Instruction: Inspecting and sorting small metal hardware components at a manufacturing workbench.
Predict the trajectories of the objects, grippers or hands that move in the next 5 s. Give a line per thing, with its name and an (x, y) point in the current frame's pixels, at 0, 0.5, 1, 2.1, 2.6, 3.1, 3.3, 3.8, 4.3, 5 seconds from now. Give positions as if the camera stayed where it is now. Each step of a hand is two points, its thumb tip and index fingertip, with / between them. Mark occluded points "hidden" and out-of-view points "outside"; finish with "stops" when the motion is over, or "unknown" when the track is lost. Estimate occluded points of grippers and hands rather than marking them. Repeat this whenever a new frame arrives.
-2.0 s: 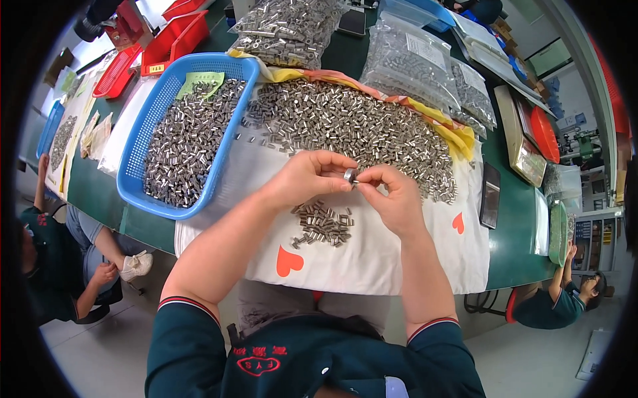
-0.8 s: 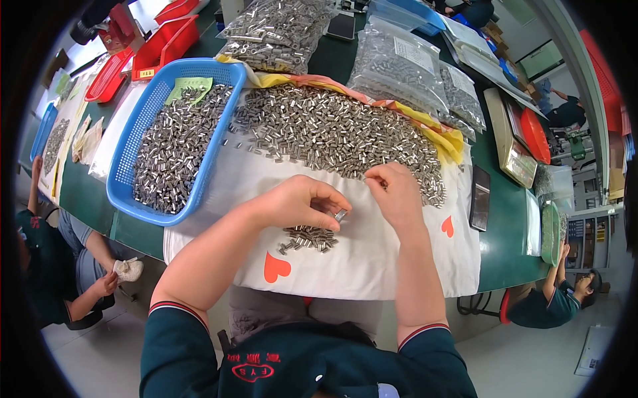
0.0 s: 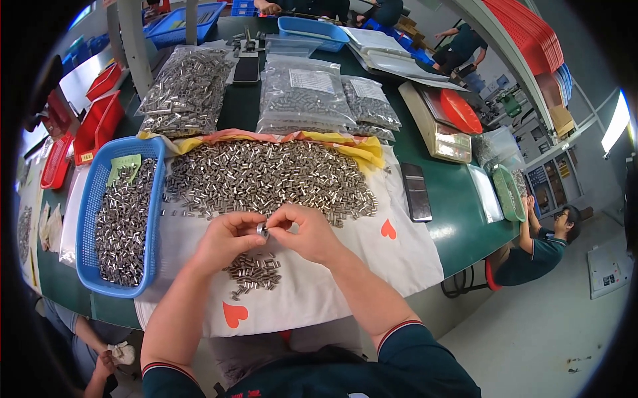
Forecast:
round steel ring gauge: (261, 230) (265, 226) (271, 240) (264, 224) (264, 223) (265, 225) (267, 227) (262, 224) (274, 257) (275, 253)
small metal sleeve: hidden hidden hidden hidden (278, 219) (269, 226) (269, 229) (266, 226) hidden hidden
left hand: (259, 240)/(261, 219) (265, 235)/(267, 217) (270, 251)/(274, 230) (265, 234)/(267, 217) (264, 233)/(267, 214) (264, 235)/(266, 217) (266, 238)/(266, 219) (265, 235)/(266, 215) (271, 270)/(276, 249) (274, 269)/(280, 250)
right hand: (274, 231)/(272, 226) (275, 230)/(274, 226) (285, 228)/(286, 222) (290, 224)/(292, 222) (283, 224)/(286, 221) (276, 231)/(275, 226) (276, 232)/(275, 227) (275, 229)/(274, 224) (291, 211)/(291, 207) (288, 221)/(284, 219)

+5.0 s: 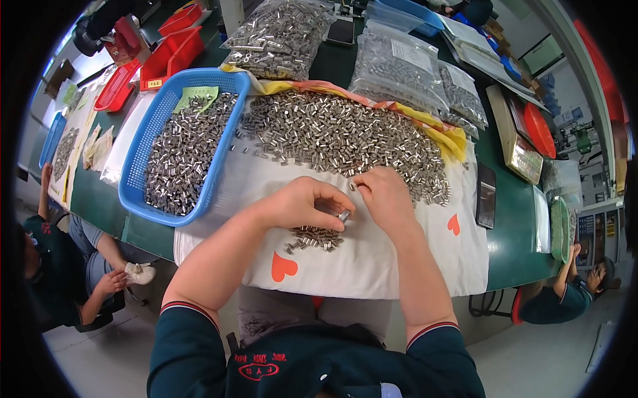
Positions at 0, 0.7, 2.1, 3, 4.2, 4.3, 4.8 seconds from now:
round steel ring gauge: (344, 216) (340, 184) (340, 187) (330, 186) (339, 197) (340, 192) (340, 187)
left hand: (339, 232)/(349, 214) (338, 194)/(344, 176) (338, 198)/(343, 181) (326, 196)/(333, 176) (339, 210)/(346, 192) (337, 204)/(344, 185) (336, 199)/(342, 179)
right hand: (363, 188)/(358, 185) (360, 188)/(358, 185) (358, 189)/(358, 186) (344, 194)/(346, 190) (370, 192)/(375, 194) (362, 193)/(364, 192) (351, 194)/(350, 188)

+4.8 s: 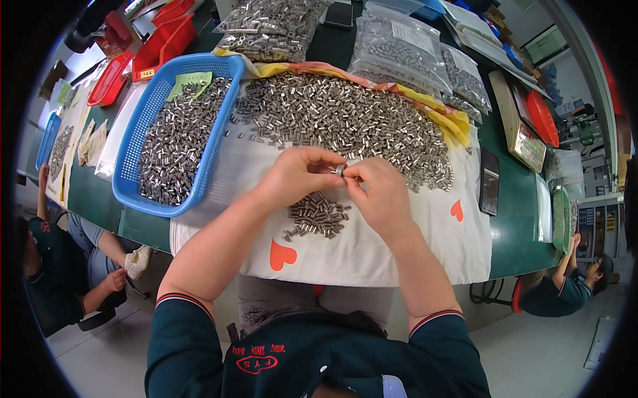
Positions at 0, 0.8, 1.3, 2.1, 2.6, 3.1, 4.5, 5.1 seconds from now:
round steel ring gauge: (339, 170) (341, 187) (339, 172) (338, 170) (348, 193) (342, 170) (340, 205) (340, 180)
small metal sleeve: hidden hidden hidden hidden (375, 163) (349, 170) hidden hidden
small metal sleeve: hidden hidden hidden hidden hidden hidden (378, 173) (360, 176)
left hand: (335, 182)/(340, 162) (341, 201)/(347, 182) (337, 182)/(343, 163) (336, 180)/(342, 163) (344, 206)/(350, 184) (339, 182)/(344, 162) (335, 219)/(342, 200) (338, 191)/(344, 171)
right hand: (350, 177)/(350, 171) (375, 174)/(378, 173) (350, 180)/(351, 174) (351, 179)/(352, 174) (379, 167)/(379, 161) (358, 174)/(357, 170) (385, 178)/(386, 175) (371, 181)/(370, 178)

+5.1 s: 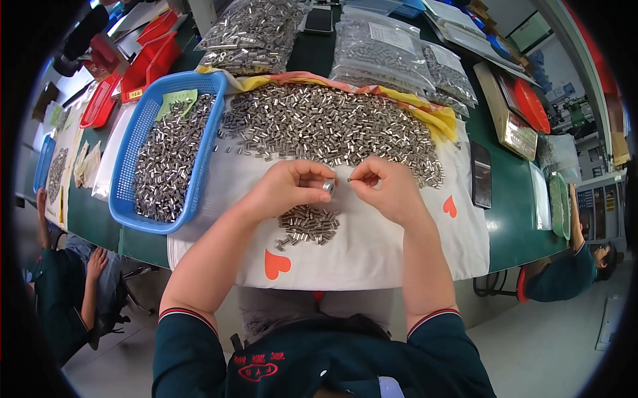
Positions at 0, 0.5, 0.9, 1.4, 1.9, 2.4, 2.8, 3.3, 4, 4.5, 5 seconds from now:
round steel ring gauge: (329, 186) (336, 177) (332, 180) (341, 212) (332, 197) (330, 178) (331, 178) (330, 178) (323, 165) (331, 177) (329, 177)
small metal sleeve: (349, 180) (340, 179) (336, 182) hidden hidden hidden hidden hidden hidden hidden hidden
small metal sleeve: hidden hidden hidden hidden (361, 160) (336, 182) (335, 181) hidden hidden hidden hidden
small metal sleeve: hidden hidden hidden hidden hidden hidden hidden (368, 174) (349, 177) (336, 180) (332, 179)
left hand: (328, 197)/(333, 177) (336, 187)/(337, 168) (331, 191)/(335, 171) (338, 223)/(345, 202) (330, 211)/(337, 192) (328, 189)/(333, 169) (329, 189)/(334, 169) (329, 188)/(335, 175) (319, 167)/(324, 154) (330, 187)/(332, 168) (328, 190)/(332, 171)
right hand: (360, 185)/(359, 182) (343, 185)/(347, 181) (343, 186)/(345, 180) (368, 178)/(368, 172) (365, 168)/(365, 164) (342, 185)/(341, 179) (342, 186)/(342, 179) (375, 175)/(375, 171) (356, 182)/(357, 179) (342, 185)/(341, 178) (343, 185)/(343, 178)

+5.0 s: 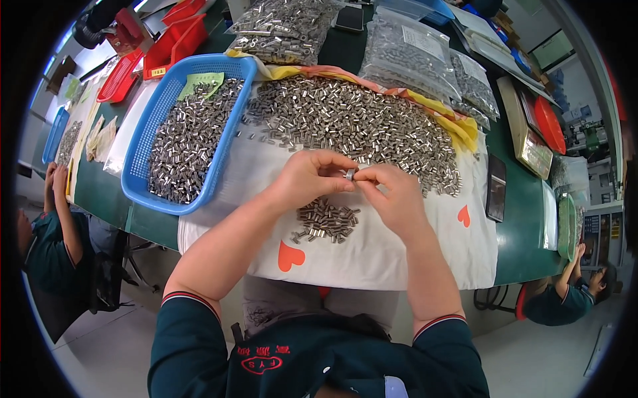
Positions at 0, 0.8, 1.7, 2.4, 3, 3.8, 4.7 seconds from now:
round steel ring gauge: (350, 174) (352, 200) (348, 174) (351, 191) (349, 176) (348, 197) (348, 178)
small metal sleeve: hidden (367, 165) (352, 177) hidden hidden hidden hidden
small metal sleeve: hidden hidden hidden (385, 176) (353, 179) hidden hidden
small metal sleeve: hidden hidden hidden hidden hidden (393, 180) (352, 181)
left hand: (348, 187)/(353, 169) (349, 215)/(358, 197) (346, 185)/(351, 166) (349, 205)/(357, 187) (347, 188)/(353, 168) (343, 208)/(352, 190) (347, 188)/(351, 171)
right hand: (364, 184)/(365, 177) (371, 172)/(373, 169) (358, 184)/(360, 178) (391, 177)/(392, 174) (359, 184)/(360, 179) (394, 185)/(398, 183) (360, 186)/(363, 183)

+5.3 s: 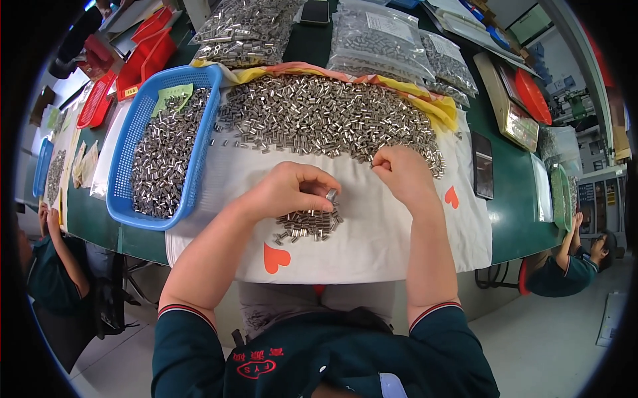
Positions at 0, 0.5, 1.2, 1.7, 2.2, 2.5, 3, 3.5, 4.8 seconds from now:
round steel ring gauge: (331, 196) (327, 173) (328, 174) (335, 201) (329, 171) (326, 172) (340, 194) (330, 172) (319, 205)
small metal sleeve: (373, 165) (332, 175) (333, 177) hidden hidden hidden hidden hidden hidden
small metal sleeve: hidden hidden hidden (356, 161) (334, 173) (330, 175) hidden hidden hidden
small metal sleeve: hidden hidden hidden hidden hidden hidden (367, 156) (339, 170) hidden
left hand: (329, 209)/(336, 190) (325, 186)/(330, 165) (327, 185)/(331, 167) (328, 213)/(337, 195) (326, 184)/(331, 162) (326, 183)/(327, 165) (337, 210)/(342, 189) (329, 184)/(333, 165) (318, 218)/(324, 197)
right hand: (382, 166)/(381, 164) (341, 181)/(340, 175) (339, 183)/(339, 175) (366, 164)/(367, 161) (342, 177)/(342, 173) (337, 179)/(339, 173) (371, 157)/(369, 153) (348, 173)/(347, 168) (342, 163)/(342, 162)

